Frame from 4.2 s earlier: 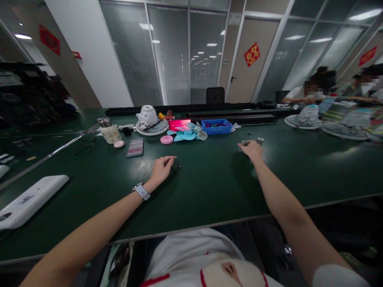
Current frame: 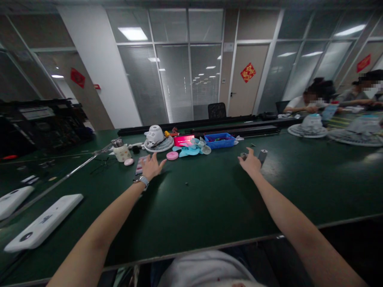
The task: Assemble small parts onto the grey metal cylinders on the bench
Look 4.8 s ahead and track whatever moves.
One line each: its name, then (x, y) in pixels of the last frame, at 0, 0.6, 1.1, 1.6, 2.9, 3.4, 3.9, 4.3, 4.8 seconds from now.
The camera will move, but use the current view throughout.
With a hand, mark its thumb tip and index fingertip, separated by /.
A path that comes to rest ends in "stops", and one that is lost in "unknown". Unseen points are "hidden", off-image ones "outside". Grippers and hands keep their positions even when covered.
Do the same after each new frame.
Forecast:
grey metal cylinder: (243, 158) (243, 158) (243, 158) (243, 158) (209, 167) (251, 159) stops
left hand: (166, 159)/(158, 153) (175, 180)/(177, 180) (175, 182)/(177, 189) (173, 181)/(175, 187) (186, 186)/(186, 185) (177, 175)/(180, 175) (177, 176)/(180, 177) stops
right hand: (240, 157)/(248, 149) (184, 188)/(183, 184) (243, 150)/(244, 150) (245, 152)/(246, 152) (206, 171)/(207, 164) (244, 157)/(255, 151) (185, 187)/(185, 185) (253, 149)/(254, 149) (253, 152)/(255, 153)

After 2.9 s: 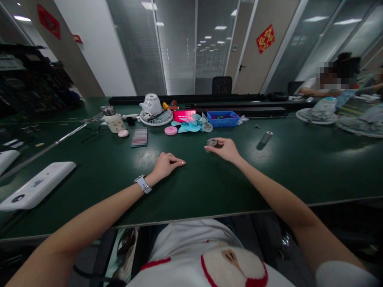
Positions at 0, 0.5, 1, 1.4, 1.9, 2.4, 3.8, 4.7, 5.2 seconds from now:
grey metal cylinder: (211, 144) (255, 139) (254, 140) (254, 140) (254, 140) (253, 139) hidden hidden (250, 139)
left hand: (184, 161)/(185, 160) (176, 150)/(179, 151) (176, 150)/(179, 153) (178, 151)/(179, 154) (178, 152)/(180, 154) (179, 152)/(180, 153) (177, 150)/(175, 156) (172, 154)/(170, 157) (175, 155)/(172, 155)
right hand: (207, 148)/(208, 141) (247, 136)/(261, 131) (184, 162)/(184, 161) (259, 129)/(259, 129) (258, 132)/(259, 134) (245, 137)/(251, 136) unknown

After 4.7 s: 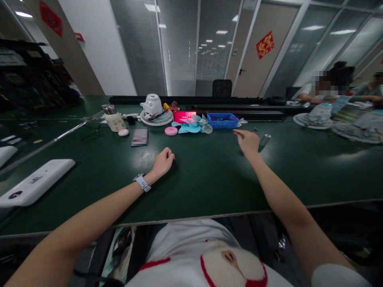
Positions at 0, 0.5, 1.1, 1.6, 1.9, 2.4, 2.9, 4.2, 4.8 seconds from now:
grey metal cylinder: hidden (249, 142) (197, 156) (194, 161) (246, 136) (253, 143) stops
left hand: (172, 155)/(170, 158) (174, 156)/(172, 156) (188, 158)/(189, 152) (184, 157)/(185, 157) (183, 163)/(183, 160) (170, 152)/(177, 150) (170, 154)/(176, 159) stops
right hand: (235, 135)/(232, 132) (251, 135)/(251, 133) (194, 160)/(195, 141) (191, 163)/(193, 142) (239, 137)/(247, 127) (222, 141)/(225, 131) (206, 149)/(201, 148) (255, 137)/(256, 133) (257, 137)/(255, 133)

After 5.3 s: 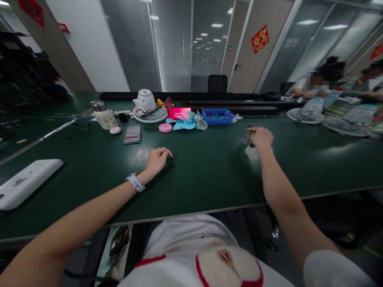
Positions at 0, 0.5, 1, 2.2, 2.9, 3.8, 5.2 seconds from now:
grey metal cylinder: (247, 139) (224, 143) (194, 149) (200, 144) hidden (242, 137) (188, 160)
left hand: (166, 153)/(172, 157) (166, 153)/(172, 157) (177, 153)/(181, 149) (178, 156)/(177, 157) (159, 147)/(164, 151) (162, 150)/(165, 155) (187, 158)/(188, 156)

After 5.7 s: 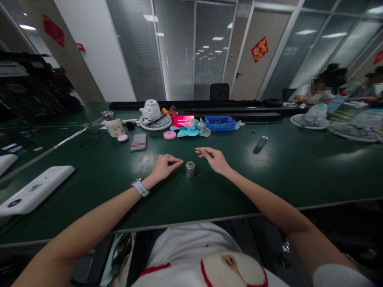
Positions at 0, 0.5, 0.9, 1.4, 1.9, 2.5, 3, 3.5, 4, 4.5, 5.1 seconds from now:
grey metal cylinder: (190, 169) (208, 150) (246, 142) (244, 144) (244, 144) (244, 144) (246, 143) (193, 164) (190, 166) (246, 145) (246, 146)
left hand: (182, 162)/(183, 162) (178, 159)/(179, 158) (178, 160)/(180, 159) (174, 158)/(176, 156) (173, 160)/(176, 158) (170, 159)/(177, 159) (171, 160)/(177, 162) (188, 163)/(191, 159) (183, 157)/(184, 156) (182, 164)/(182, 162) (175, 156)/(177, 158)
right hand: (201, 151)/(195, 149) (206, 155)/(205, 145) (243, 140)/(244, 140) (191, 166)/(184, 157) (213, 147)/(208, 144) (246, 137)/(244, 135) (241, 143)/(246, 138) (187, 170)/(185, 152) (186, 171)/(185, 151) (243, 144)/(245, 141) (182, 174)/(174, 170)

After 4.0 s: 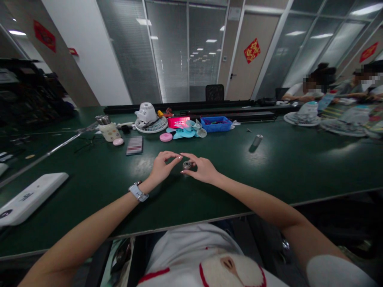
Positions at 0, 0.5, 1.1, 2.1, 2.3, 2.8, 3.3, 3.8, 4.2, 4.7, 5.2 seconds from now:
grey metal cylinder: (187, 167) (243, 145) (242, 146) (242, 146) (242, 146) (242, 146) (203, 153) (190, 166) (193, 162) (246, 143) (245, 144)
left hand: (180, 159)/(181, 158) (179, 166)/(180, 164) (172, 158)/(175, 160) (173, 159)/(175, 161) (172, 159)/(175, 161) (173, 159)/(175, 161) (181, 162)/(181, 158) (189, 162)/(190, 161) (180, 159)/(180, 159) (180, 162)/(181, 161) (172, 156)/(174, 157)
right hand: (183, 173)/(182, 153) (239, 144)/(241, 141) (180, 176)/(172, 172) (244, 139)/(239, 136) (245, 139)/(240, 135) (241, 141)/(241, 136) (201, 155)/(201, 139) (186, 172)/(185, 153) (191, 166)/(189, 153) (244, 144)/(246, 141) (179, 178)/(172, 170)

